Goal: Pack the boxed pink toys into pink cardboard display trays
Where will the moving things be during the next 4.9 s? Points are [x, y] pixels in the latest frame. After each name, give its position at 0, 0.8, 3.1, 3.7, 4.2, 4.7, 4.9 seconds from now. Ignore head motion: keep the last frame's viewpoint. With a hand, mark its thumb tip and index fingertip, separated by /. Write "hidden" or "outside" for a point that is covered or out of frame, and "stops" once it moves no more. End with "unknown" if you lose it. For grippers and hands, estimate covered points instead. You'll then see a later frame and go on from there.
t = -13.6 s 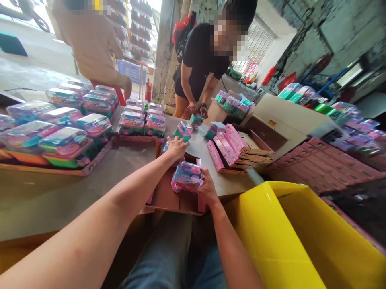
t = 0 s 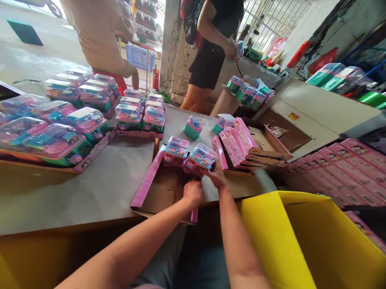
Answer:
pink toy in clear-lidded box: [200, 159] [221, 168] hidden [203, 151] [196, 153] [198, 154] [199, 155]
left hand: [199, 191]/[201, 185] [161, 156]/[155, 155] [199, 175]/[198, 166] [199, 175]/[200, 169] [199, 176]/[199, 168] [194, 181]/[195, 174] [188, 169]/[187, 168]
right hand: [203, 169]/[209, 157] [218, 174]/[230, 167] unknown

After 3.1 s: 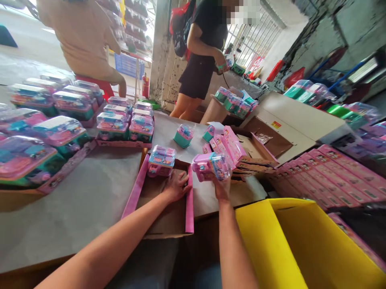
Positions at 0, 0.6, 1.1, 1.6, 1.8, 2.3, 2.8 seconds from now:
pink toy in clear-lidded box: hidden [193, 162] [186, 163] [188, 165] [189, 165] [186, 165] [184, 163]
left hand: [190, 186]/[188, 177] [190, 187]/[190, 180] [190, 187]/[190, 179] [185, 193]/[185, 185] [177, 182]/[176, 181] [167, 167]/[173, 151] [167, 166]/[171, 151]

